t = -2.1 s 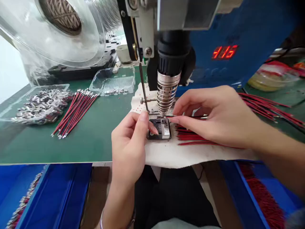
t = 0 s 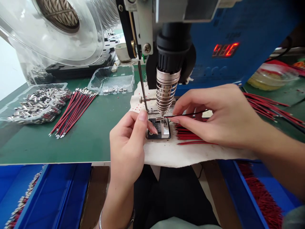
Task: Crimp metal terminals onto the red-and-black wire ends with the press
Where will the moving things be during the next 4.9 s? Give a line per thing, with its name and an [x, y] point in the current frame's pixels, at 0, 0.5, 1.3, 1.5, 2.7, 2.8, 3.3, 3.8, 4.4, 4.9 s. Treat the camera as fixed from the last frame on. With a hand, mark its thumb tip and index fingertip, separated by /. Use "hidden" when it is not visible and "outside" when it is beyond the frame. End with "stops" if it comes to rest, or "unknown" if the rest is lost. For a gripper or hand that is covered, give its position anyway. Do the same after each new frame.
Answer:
red-and-black wire with metal terminal: [190, 114] [190, 113] [191, 113] [191, 112] [188, 112] [188, 112] [186, 112] [185, 113] [183, 115] [183, 128]
left hand: [150, 103]/[147, 131] [149, 104]/[147, 131] [144, 108]/[149, 131] [146, 107]/[149, 132] [140, 111]/[149, 131] [140, 110]/[149, 131] [139, 110]/[149, 130] [141, 111]/[151, 128] [142, 110]/[152, 127] [142, 103]/[151, 130]
right hand: [172, 116]/[176, 122] [171, 113]/[175, 120] [172, 113]/[175, 119] [172, 113]/[173, 120] [173, 111]/[172, 117] [173, 111]/[172, 117] [176, 110]/[172, 115] [174, 108]/[168, 114] [173, 111]/[167, 116] [173, 123]/[173, 131]

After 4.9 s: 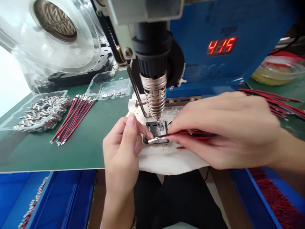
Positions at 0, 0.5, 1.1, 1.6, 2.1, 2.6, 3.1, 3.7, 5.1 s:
red-and-black wire with metal terminal: [179, 134] [177, 140] [177, 141] [184, 121] [182, 122] [182, 122] [182, 123] [182, 122] [163, 154]
left hand: [135, 109]/[147, 136] [139, 109]/[147, 137] [137, 111]/[147, 138] [135, 111]/[147, 137] [137, 111]/[146, 138] [136, 111]/[147, 137] [138, 109]/[145, 136] [139, 109]/[144, 137] [179, 151]/[182, 190]
right hand: [167, 128]/[168, 137] [165, 137]/[171, 145] [168, 130]/[171, 144] [174, 122]/[171, 132] [174, 122]/[167, 133] [176, 121]/[164, 132] [176, 122]/[166, 134] [175, 122]/[166, 133] [159, 158]/[164, 176]

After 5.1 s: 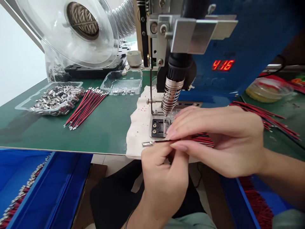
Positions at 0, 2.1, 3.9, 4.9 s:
red-and-black wire with metal terminal: [171, 141] [87, 105] hidden hidden
left hand: [181, 143]/[182, 171] [91, 117]/[86, 128] [66, 91]/[52, 94] [128, 87]/[126, 91]
right hand: [170, 140]/[173, 152] [186, 118]/[186, 123] [188, 120]/[189, 126] [174, 124]/[173, 126]

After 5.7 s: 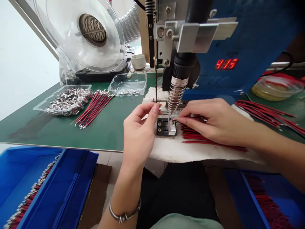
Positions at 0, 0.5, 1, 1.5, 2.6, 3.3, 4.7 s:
small metal terminal: [160, 105] [166, 114] [168, 114] [169, 115] stops
left hand: [163, 101]/[161, 107] [165, 109]/[163, 113] [169, 115]/[166, 117] [171, 117]/[167, 120] [169, 118]/[167, 120] stops

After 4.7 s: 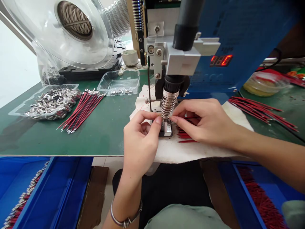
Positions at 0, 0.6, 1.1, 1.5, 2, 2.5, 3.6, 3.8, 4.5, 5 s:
left hand: [163, 119]/[161, 122] [163, 118]/[161, 122] [161, 118]/[161, 121] [164, 118]/[161, 119] [163, 121]/[160, 120] [162, 123]/[160, 119] [164, 122]/[160, 119] [161, 114]/[154, 114] [134, 122]/[140, 138] [131, 121]/[139, 136]

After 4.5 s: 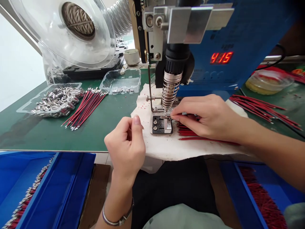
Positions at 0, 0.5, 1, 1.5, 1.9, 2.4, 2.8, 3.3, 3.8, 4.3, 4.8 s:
left hand: [135, 119]/[140, 135] [132, 118]/[140, 133] [127, 124]/[139, 134] [129, 124]/[139, 134] [131, 124]/[136, 140] [131, 125]/[134, 141] [131, 122]/[133, 141] [134, 115]/[136, 133] [161, 114]/[148, 124] [140, 112]/[129, 124] [138, 106]/[125, 125]

